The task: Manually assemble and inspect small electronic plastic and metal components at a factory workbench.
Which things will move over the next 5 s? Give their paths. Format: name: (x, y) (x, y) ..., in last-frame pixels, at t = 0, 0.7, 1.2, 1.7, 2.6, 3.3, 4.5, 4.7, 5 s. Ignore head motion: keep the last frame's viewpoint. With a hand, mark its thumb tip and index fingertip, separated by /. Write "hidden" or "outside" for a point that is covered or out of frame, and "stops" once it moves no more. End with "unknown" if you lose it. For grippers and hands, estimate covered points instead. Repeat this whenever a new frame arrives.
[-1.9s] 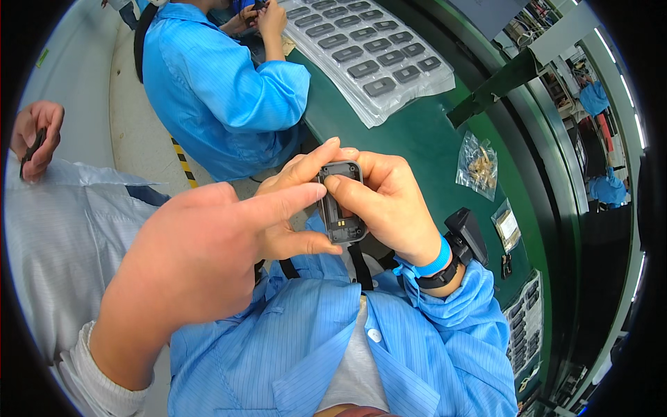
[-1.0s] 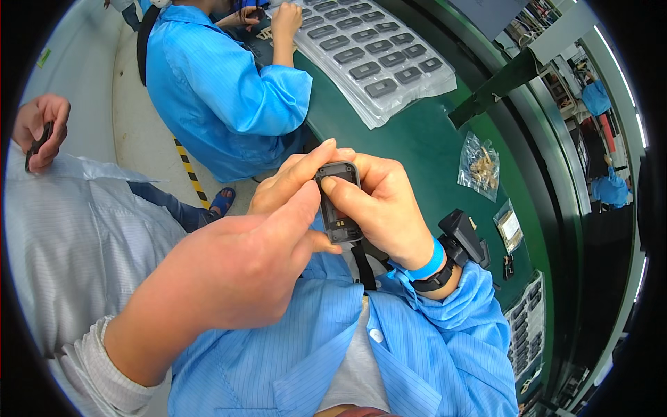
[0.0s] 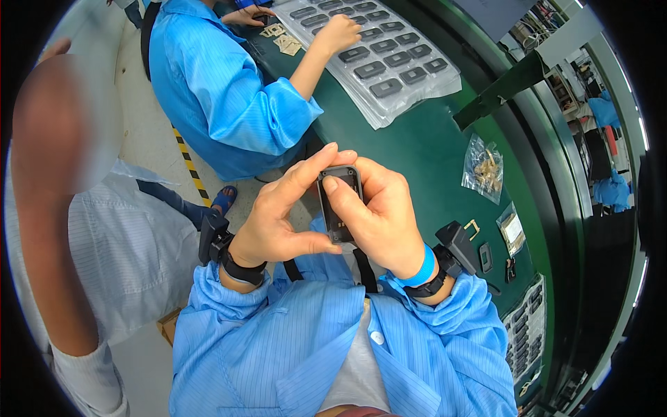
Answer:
dark gray plastic housing frame: (340, 204) (338, 199) (339, 187) (346, 189) (345, 190) (344, 197) (375, 200) (397, 212) (425, 233)
left hand: (338, 259)/(330, 145) (341, 248)/(328, 140) (342, 239)/(321, 139) (328, 178)/(339, 151) (326, 175)/(325, 122) (321, 182)/(335, 135) (366, 214)/(370, 181) (393, 223)/(400, 195) (425, 241)/(434, 211)
right hand: (334, 184)/(328, 183) (334, 189)/(330, 190) (338, 200)/(337, 201) (349, 205)/(349, 206) (342, 205)/(345, 208) (341, 209)/(346, 212) (398, 208)/(399, 188) (412, 220)/(414, 203) (434, 238)/(439, 223)

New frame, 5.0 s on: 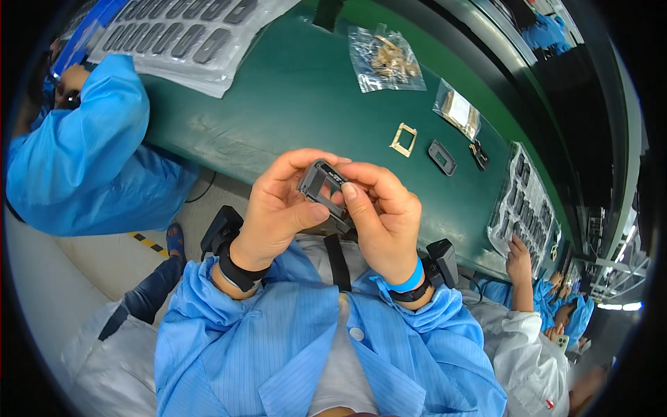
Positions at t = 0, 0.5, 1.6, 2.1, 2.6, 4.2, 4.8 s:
left hand: (330, 208)/(329, 153) (345, 215)/(336, 160) (355, 231)/(345, 171) (351, 229)/(344, 171) (343, 216)/(331, 160) (343, 222)/(317, 153) (339, 217)/(302, 142)
right hand: (349, 188)/(344, 166) (358, 198)/(352, 172) (348, 190)/(356, 184) (348, 194)/(356, 180) (351, 203)/(343, 173) (346, 194)/(355, 182) (343, 193)/(341, 175)

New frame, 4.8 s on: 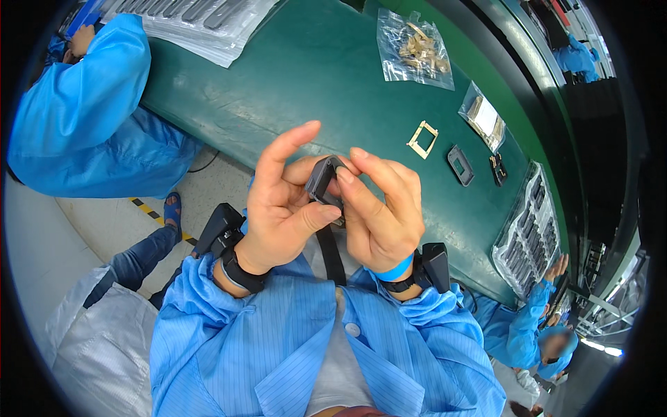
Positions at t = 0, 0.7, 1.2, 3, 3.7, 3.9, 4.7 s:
dark gray plastic housing frame: (327, 186) (329, 187) (329, 190) (346, 173) (353, 185) (353, 180) (359, 177)
left hand: (339, 218)/(310, 127) (339, 214)/(318, 138) (327, 212)/(314, 142) (336, 169)/(344, 121) (343, 178)/(346, 135) (339, 173)/(350, 138) (347, 160)/(356, 154)
right hand: (349, 190)/(348, 170) (345, 174)/(357, 173) (344, 183)/(355, 182) (359, 159)/(368, 152) (362, 171)/(372, 169) (366, 165)/(375, 161) (370, 161)/(380, 157)

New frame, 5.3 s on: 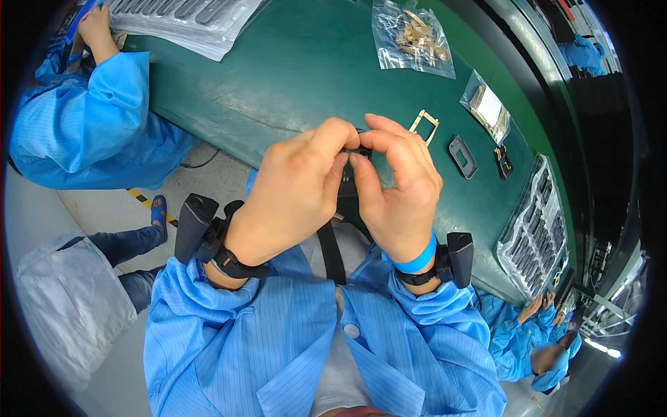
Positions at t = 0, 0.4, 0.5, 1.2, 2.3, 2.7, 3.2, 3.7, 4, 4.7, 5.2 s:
dark gray plastic housing frame: (350, 167) (350, 175) (348, 177) (346, 183) (350, 177) (351, 179) (352, 179) (352, 175) (349, 174) (344, 165) (343, 162)
left hand: (341, 153)/(349, 143) (339, 170)/(347, 111) (337, 179)/(348, 119) (338, 171)/(342, 141) (342, 174)/(348, 102) (352, 173)/(347, 95) (347, 174)/(342, 112) (343, 169)/(345, 136) (339, 160)/(339, 139) (333, 146)/(335, 132) (329, 141)/(330, 134)
right hand: (362, 156)/(369, 141) (356, 159)/(366, 153) (353, 161)/(363, 155) (356, 168)/(365, 167) (355, 162)/(359, 153) (353, 161)/(359, 158) (355, 164)/(359, 161) (358, 160)/(360, 149) (357, 157)/(365, 142) (356, 147)/(362, 141) (353, 145)/(359, 130)

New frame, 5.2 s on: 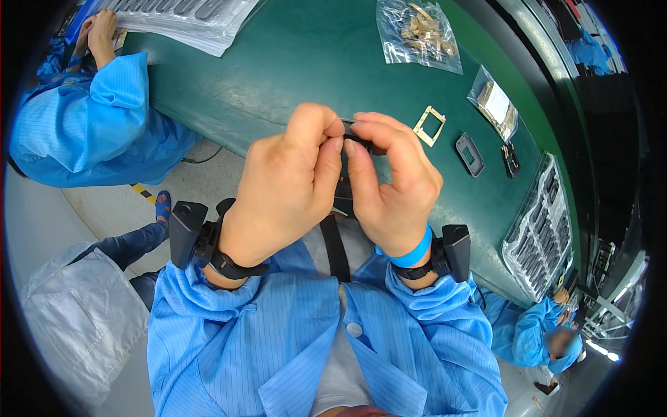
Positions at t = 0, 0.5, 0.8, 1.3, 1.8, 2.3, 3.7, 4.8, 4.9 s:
dark gray plastic housing frame: (346, 161) (349, 151) (345, 153) (346, 151) (346, 150) (352, 144) (345, 153) (347, 157) (348, 160)
left hand: (332, 139)/(332, 131) (330, 133)/(325, 129) (334, 133)/(328, 129) (335, 132)/(327, 131) (339, 127)/(332, 125) (343, 123)/(335, 118) (344, 127)/(345, 117) (346, 126)/(349, 117) (347, 128)/(350, 119)
right hand: (357, 143)/(363, 127) (359, 140)/(368, 126) (354, 147)/(363, 127) (356, 146)/(363, 125) (358, 140)/(358, 124) (364, 134)/(363, 116) (360, 127)/(351, 129) stops

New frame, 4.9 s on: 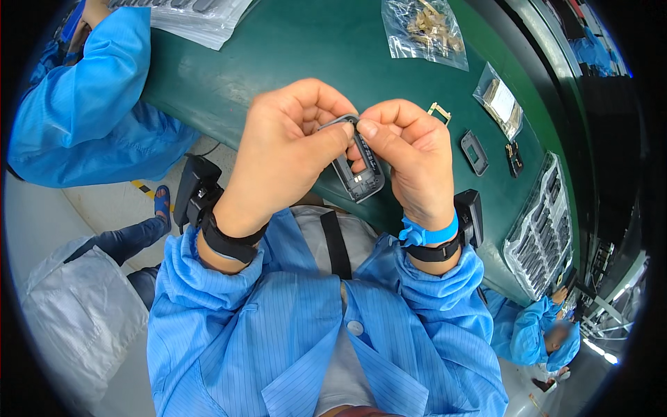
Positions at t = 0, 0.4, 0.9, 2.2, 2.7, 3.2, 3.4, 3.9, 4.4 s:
dark gray plastic housing frame: (352, 158) (346, 155) (341, 155) (339, 166) (331, 160) (326, 147) (331, 150) (334, 160) (330, 151)
left hand: (352, 126)/(355, 117) (346, 122)/(352, 109) (328, 143)/(333, 105) (324, 171)/(334, 131) (316, 161)/(325, 122) (312, 145)/(326, 112) (308, 146)/(324, 113) (319, 124)/(317, 138) (308, 119)/(308, 124)
right hand: (366, 122)/(364, 124) (355, 122)/(353, 123) (362, 125)/(360, 118) (346, 140)/(348, 139) (334, 130)/(334, 134) (364, 120)/(341, 121) (368, 133)/(342, 124) (367, 142)/(337, 128) (350, 143)/(333, 119)

